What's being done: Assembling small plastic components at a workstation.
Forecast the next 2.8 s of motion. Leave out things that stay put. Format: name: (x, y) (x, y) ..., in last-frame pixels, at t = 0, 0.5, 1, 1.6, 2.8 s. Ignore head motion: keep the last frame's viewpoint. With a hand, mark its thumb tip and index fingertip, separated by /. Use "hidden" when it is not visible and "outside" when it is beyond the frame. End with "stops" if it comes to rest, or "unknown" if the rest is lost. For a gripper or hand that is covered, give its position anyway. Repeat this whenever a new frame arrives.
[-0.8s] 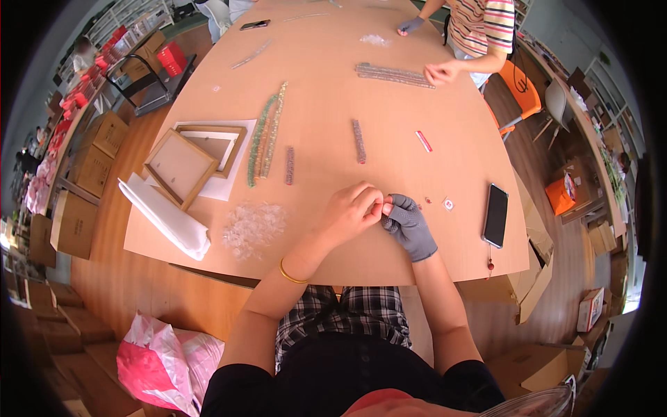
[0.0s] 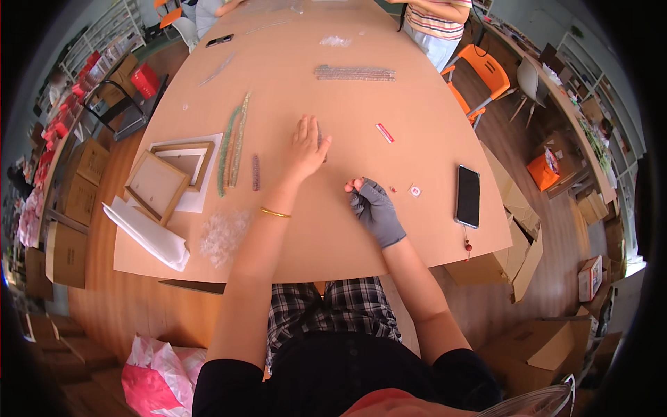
small purple plastic component: hidden (337, 140) (346, 196) (348, 201) (288, 138)
left hand: (326, 136)/(312, 117) (340, 154)/(337, 140) (341, 197)/(341, 195) (339, 201)/(338, 200) (314, 218)/(310, 214)
right hand: (360, 182)/(358, 184) (360, 184)/(358, 185) (349, 197)/(346, 197) (352, 197)/(350, 196) (283, 144)/(288, 149)

